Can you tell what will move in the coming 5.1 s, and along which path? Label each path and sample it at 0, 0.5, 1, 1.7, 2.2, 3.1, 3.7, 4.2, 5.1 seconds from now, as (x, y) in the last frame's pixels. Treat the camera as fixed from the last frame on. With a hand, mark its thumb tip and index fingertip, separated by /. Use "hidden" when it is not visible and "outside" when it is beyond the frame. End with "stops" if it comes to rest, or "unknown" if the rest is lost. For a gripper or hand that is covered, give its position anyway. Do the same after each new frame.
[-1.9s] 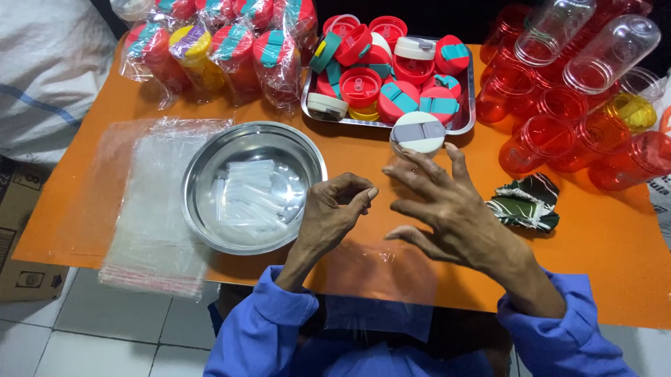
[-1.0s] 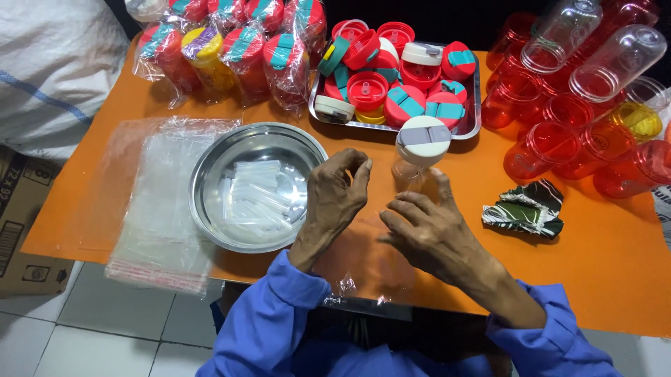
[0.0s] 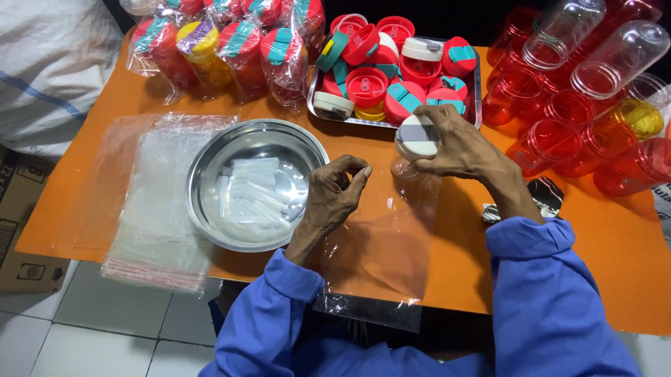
clear tumbler with white and grey lid: (416, 149) (442, 117) (416, 178) (403, 192) (414, 180) (392, 188) (391, 192) (393, 194) (395, 196)
clear plastic bag: (375, 249) (382, 241) (383, 246) (381, 247) (393, 237) (392, 228) (394, 227) (395, 227) (394, 216)
left hand: (369, 168)/(369, 174) (371, 164)/(369, 170) (375, 160)/(372, 165) (377, 158)/(384, 159) (400, 218)/(398, 152) (388, 167)/(387, 155) (388, 171)/(387, 159) (390, 173)/(388, 161) (369, 159)/(371, 162)
right hand: (417, 166)/(414, 111) (442, 158)/(474, 61) (423, 216)/(415, 133) (404, 216)/(397, 145) (409, 200)/(417, 134) (397, 214)/(402, 151) (424, 179)/(419, 172) (435, 164)/(426, 185) (435, 172)/(433, 182)

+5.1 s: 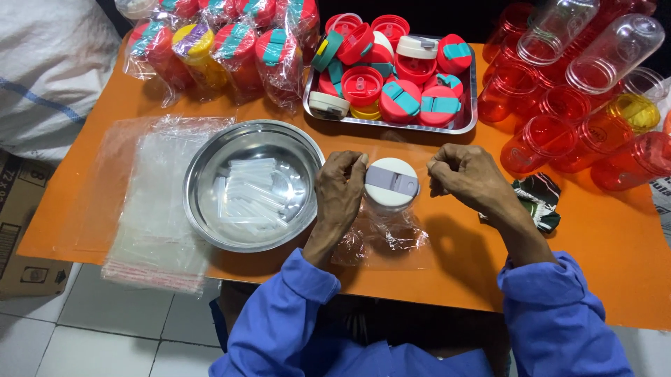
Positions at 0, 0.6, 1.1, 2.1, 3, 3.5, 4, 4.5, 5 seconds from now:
clear tumbler with white and grey lid: (390, 192) (391, 188) (393, 184) (391, 171) (390, 174) (393, 174) (398, 171) (411, 167) (417, 164)
clear plastic bag: (389, 212) (393, 193) (397, 173) (397, 160) (388, 166) (388, 167) (396, 164) (404, 168) (412, 167)
left hand: (363, 155)/(366, 159) (359, 142)/(363, 150) (359, 131)/(360, 140) (367, 115)/(364, 124) (385, 120)/(385, 121) (384, 118)/(389, 113) (390, 121)/(400, 122) (405, 206)/(399, 140) (416, 194)/(409, 123)
right hand: (430, 167)/(428, 177) (449, 160)/(447, 172) (462, 148)/(457, 161) (457, 128)/(458, 146) (389, 200)/(387, 139) (392, 193)/(385, 132) (400, 193)/(398, 132) (413, 187)/(408, 127) (420, 188)/(415, 124)

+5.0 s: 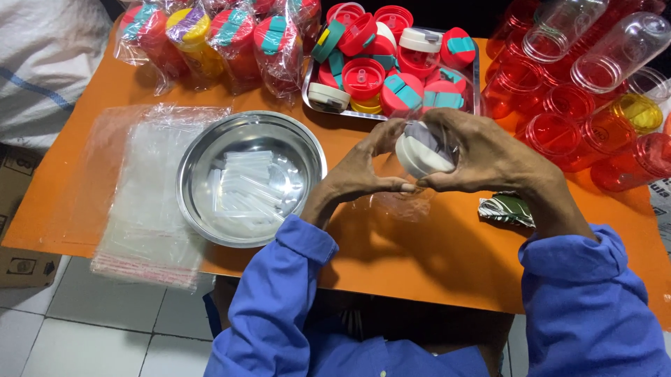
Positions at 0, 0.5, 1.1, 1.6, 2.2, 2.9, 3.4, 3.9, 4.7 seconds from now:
clear tumbler with white and grey lid: (420, 161) (418, 163) (403, 173) (406, 174) (399, 168) stops
clear plastic bag: (415, 164) (418, 161) (403, 170) (409, 161) (402, 156) (404, 158) (401, 157) (409, 147) (406, 142)
left hand: (419, 191)/(413, 118) (418, 194)/(412, 131) (421, 194)/(400, 132) (413, 198)/(399, 137) (406, 198)/(387, 137) (384, 157)/(379, 128) (372, 137)/(379, 131) (371, 136)/(376, 133) (405, 193)/(373, 132)
right hand: (423, 186)/(419, 120) (420, 182)/(415, 130) (399, 195)/(402, 153) (435, 150)/(428, 147) (477, 135)/(491, 70) (439, 154)/(441, 148) (445, 148)/(445, 145) (388, 201)/(409, 146) (386, 189)/(413, 151)

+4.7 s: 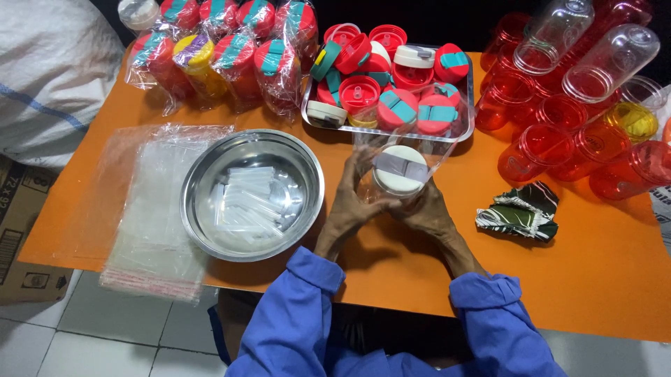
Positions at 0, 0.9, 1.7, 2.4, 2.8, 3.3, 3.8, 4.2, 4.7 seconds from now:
clear tumbler with white and grey lid: (397, 178) (394, 182) (392, 180) (386, 185) (386, 186) (386, 185) (397, 181) (403, 180) (408, 170)
clear plastic bag: (402, 155) (398, 163) (401, 159) (397, 175) (395, 177) (396, 175) (414, 164) (413, 167) (409, 164)
left hand: (400, 205)/(368, 147) (402, 201)/(381, 169) (405, 211)/(379, 158) (409, 210)/(382, 165) (402, 210)/(380, 164) (409, 213)/(382, 160) (405, 211)/(378, 155) (384, 178)/(368, 148) (370, 155)/(375, 151)
right hand: (384, 202)/(410, 163) (389, 213)/(406, 170) (456, 147)/(453, 142) (402, 194)/(402, 172) (414, 185)/(412, 171) (406, 186)/(403, 172) (473, 128)/(471, 103) (454, 183)/(444, 152) (445, 170)/(447, 165)

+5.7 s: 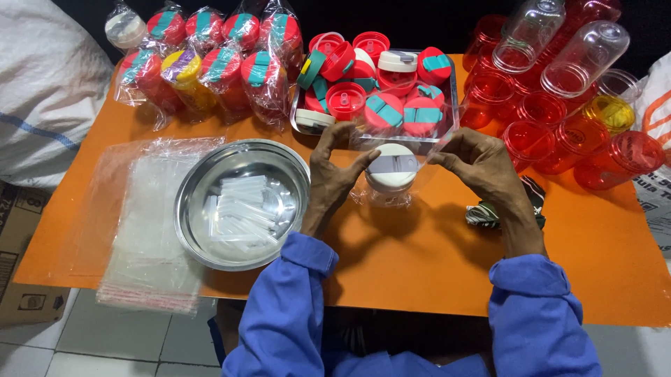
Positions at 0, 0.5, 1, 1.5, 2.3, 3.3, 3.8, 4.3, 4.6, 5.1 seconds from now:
clear plastic bag: (398, 157) (396, 153) (394, 153) (394, 155) (388, 159) (388, 161) (388, 163) (389, 166) (391, 170) (393, 171)
left hand: (378, 154)/(357, 127) (365, 126)/(362, 118) (347, 117)/(350, 117) (361, 143)/(348, 113) (381, 153)/(366, 116) (388, 149)/(378, 120) (386, 151)/(381, 133) (378, 149)/(382, 147) (374, 158)/(385, 150) (379, 158)/(384, 153)
right hand: (428, 157)/(431, 146) (435, 135)/(436, 127) (451, 117)/(445, 117) (448, 145)/(449, 121) (408, 161)/(417, 107) (397, 152)/(401, 130) (398, 153)/(398, 137) (410, 157)/(398, 147) (417, 160)/(405, 159) (443, 166)/(440, 114)

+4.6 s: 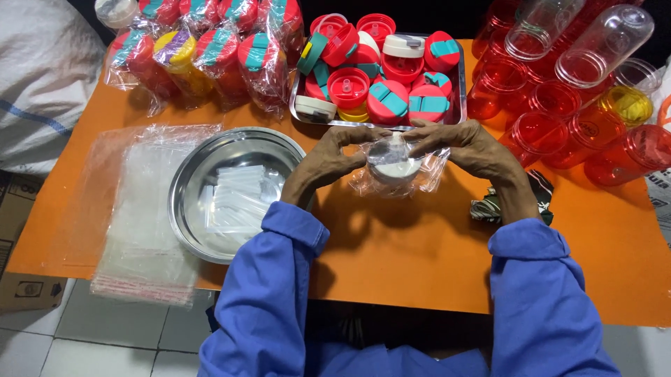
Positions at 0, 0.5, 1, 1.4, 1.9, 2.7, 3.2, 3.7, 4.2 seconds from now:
left hand: (379, 151)/(390, 143) (384, 151)/(389, 146) (388, 129)/(392, 144) (362, 124)/(348, 155) (384, 162)/(378, 182) (377, 197)/(367, 194) (376, 193)/(368, 191) (370, 189)/(361, 187) (381, 183)/(371, 183)
right hand: (423, 154)/(411, 152) (451, 161)/(450, 105) (421, 165)/(420, 186) (414, 175)/(420, 181) (420, 176)/(426, 179) (438, 172)/(443, 176) (437, 178)/(440, 175) (434, 174)/(438, 169) (427, 170)/(435, 161)

